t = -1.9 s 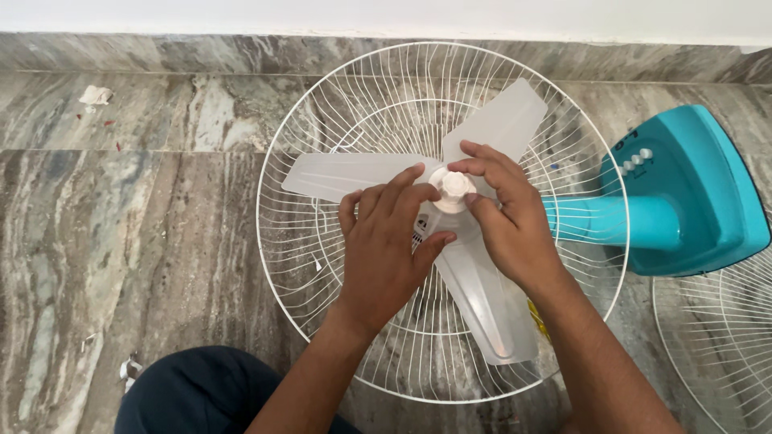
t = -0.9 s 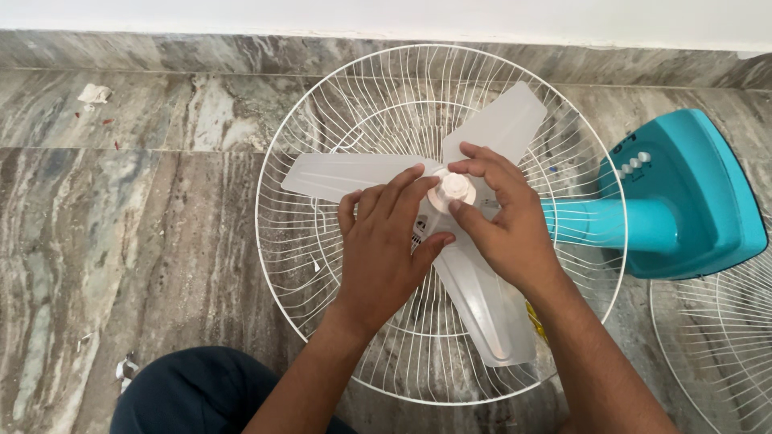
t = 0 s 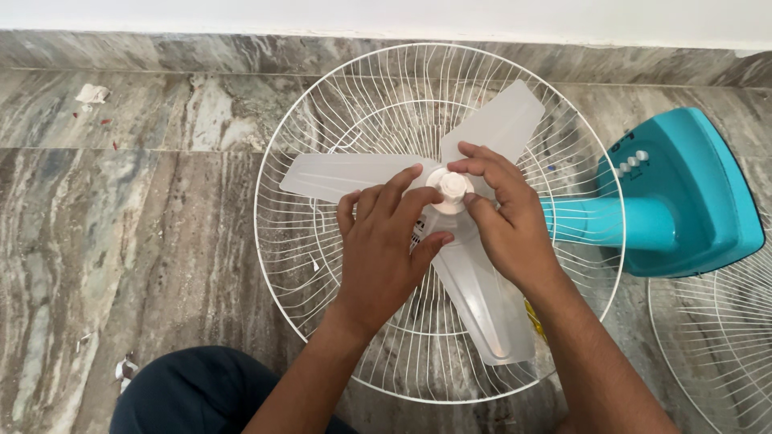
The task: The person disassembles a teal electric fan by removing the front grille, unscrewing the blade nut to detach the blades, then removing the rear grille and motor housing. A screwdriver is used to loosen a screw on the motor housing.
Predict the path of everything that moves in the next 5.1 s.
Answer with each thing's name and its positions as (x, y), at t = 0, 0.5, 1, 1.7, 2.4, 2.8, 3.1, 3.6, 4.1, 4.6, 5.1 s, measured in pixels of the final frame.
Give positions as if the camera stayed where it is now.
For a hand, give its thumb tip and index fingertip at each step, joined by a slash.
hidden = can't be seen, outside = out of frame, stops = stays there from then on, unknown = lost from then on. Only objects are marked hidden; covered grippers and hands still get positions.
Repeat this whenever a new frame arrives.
left hand: (454, 234)/(436, 195) (455, 234)/(432, 197) (454, 235)/(433, 198) (455, 236)/(434, 196) (456, 234)/(432, 191) (454, 236)/(433, 197) (455, 237)/(431, 182) (456, 237)/(429, 187) (456, 235)/(427, 181) (457, 236)/(428, 181) (455, 236)/(430, 194)

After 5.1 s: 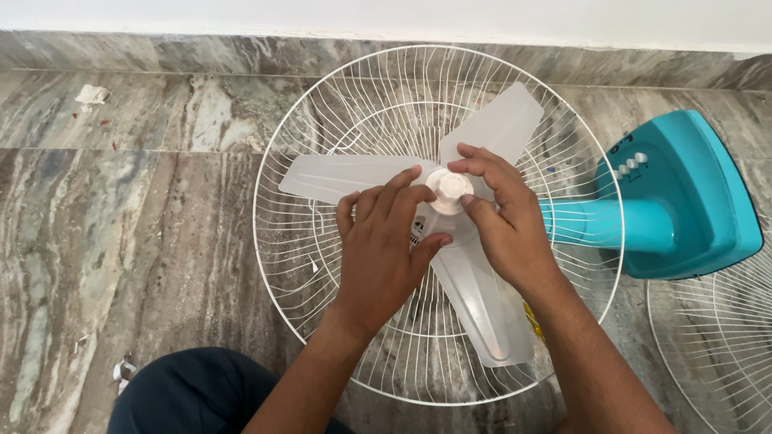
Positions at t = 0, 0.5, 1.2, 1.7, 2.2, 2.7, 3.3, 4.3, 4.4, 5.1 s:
left hand: (454, 235)/(429, 193) (455, 235)/(429, 200) (455, 235)/(429, 185) (453, 234)/(431, 193) (453, 233)/(431, 189) (456, 235)/(428, 187) (455, 235)/(431, 178) (455, 234)/(427, 176) (453, 233)/(425, 180) (453, 237)/(427, 187)

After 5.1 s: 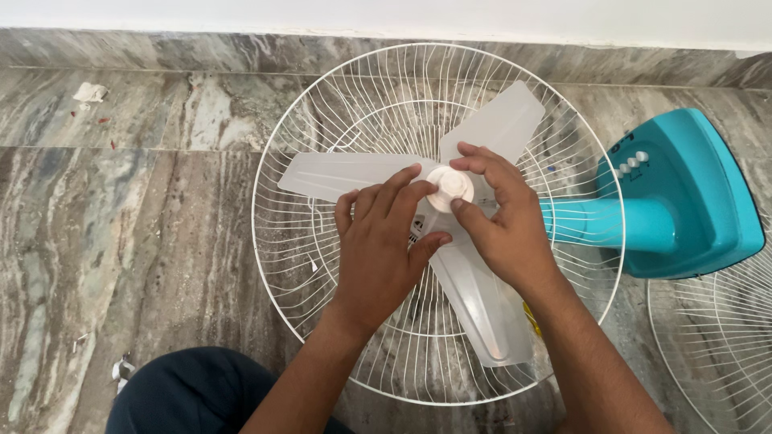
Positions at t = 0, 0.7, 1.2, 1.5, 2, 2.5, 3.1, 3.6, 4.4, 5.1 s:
white round blade cap nut: (450, 188) (451, 190) (458, 180) (465, 175) (462, 174) (566, 188) outside (767, 359) outside outside
left hand: (455, 237)/(430, 187) (456, 237)/(426, 177) (455, 238)/(422, 171) (455, 238)/(432, 182) (450, 238)/(427, 175) (598, 283)/(614, 208) outside outside (669, 288)/(695, 230) (425, 200)/(403, 155)
right hand: (458, 205)/(454, 166) (443, 209)/(450, 172) (448, 201)/(458, 164) (459, 188)/(466, 154) (458, 190)/(466, 159) (591, 237)/(612, 191) outside outside (711, 261)/(731, 218) (456, 227)/(483, 169)

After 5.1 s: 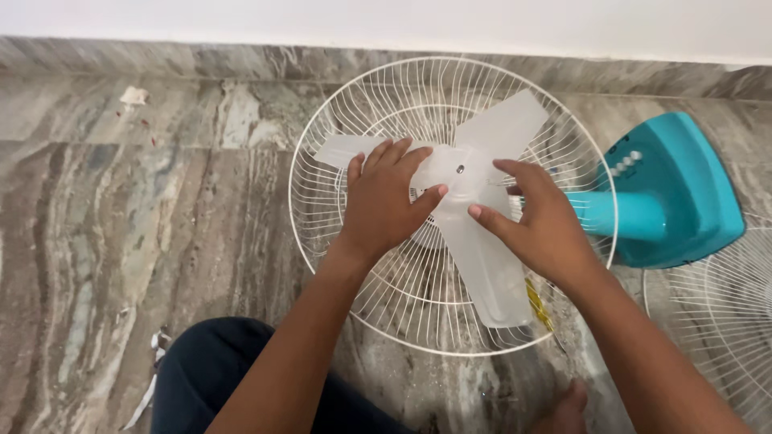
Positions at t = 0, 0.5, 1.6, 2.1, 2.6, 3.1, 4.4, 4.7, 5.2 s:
translucent three-blade fan propeller: (460, 177) (456, 176) (464, 177) (465, 173) (469, 169) (494, 151) outside outside outside
left hand: (442, 193)/(422, 151) (442, 199)/(422, 152) (433, 219)/(406, 158) (434, 216)/(400, 152) (438, 216)/(403, 152) (462, 219)/(418, 147) outside outside (738, 352)/outside
right hand: (472, 216)/(497, 165) (443, 225)/(490, 163) (458, 219)/(488, 148) (458, 213)/(496, 129) (459, 222)/(504, 136) (495, 215)/(548, 125) outside outside outside

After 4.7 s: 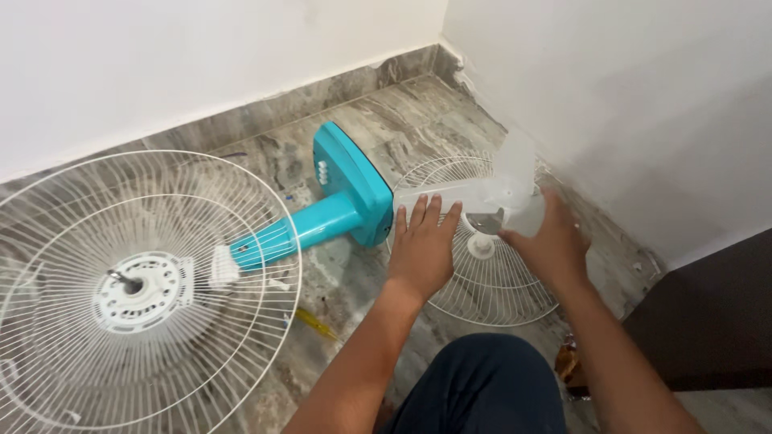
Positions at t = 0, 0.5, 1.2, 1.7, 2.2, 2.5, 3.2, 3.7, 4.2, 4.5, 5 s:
translucent three-blade fan propeller: (507, 195) (480, 203) (475, 211) (475, 211) (475, 211) hidden hidden hidden hidden hidden hidden
white lobed grille lock nut: (136, 287) (136, 287) (136, 287) (136, 287) (136, 287) (136, 287) (131, 275) stops
left hand: (440, 245)/(456, 204) (431, 258)/(449, 215) (418, 232)/(427, 188) (219, 287)/(208, 236) (106, 322)/(58, 280) (133, 311)/(99, 275) (127, 307)/(94, 275) (98, 308)/(95, 274) (113, 303)/(96, 269) (113, 306)/(98, 271) (115, 314)/(93, 298)
right hand: (500, 236)/(547, 187) (483, 234)/(524, 196) (459, 207)/(484, 169) (292, 222)/(308, 168) (167, 286)/(162, 233) (148, 305)/(145, 254) (133, 298)/(139, 250) (133, 298)/(136, 249) (137, 294)/(136, 252) (136, 291)/(133, 255) (139, 286)/(134, 262)

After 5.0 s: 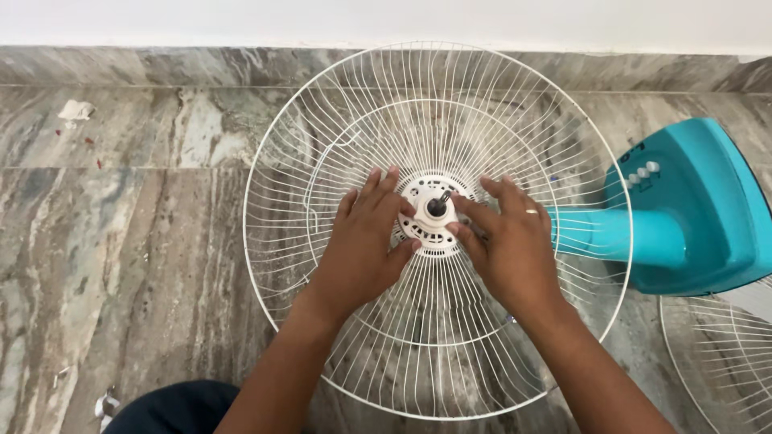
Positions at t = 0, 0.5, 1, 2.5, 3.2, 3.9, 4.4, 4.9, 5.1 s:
left hand: (418, 242)/(408, 216) (419, 250)/(408, 222) (425, 245)/(421, 181) (410, 218)/(423, 189) (408, 225)/(425, 180) (408, 224)/(415, 188) (415, 226)/(423, 183) (417, 225)/(424, 186) (407, 224)/(409, 199)
right hand: (451, 227)/(457, 198) (459, 220)/(456, 196) (442, 234)/(454, 196) (445, 241)/(449, 194) (447, 227)/(452, 196) (442, 236)/(454, 199) (429, 244)/(451, 202) (456, 222)/(454, 200) (452, 224)/(456, 193)

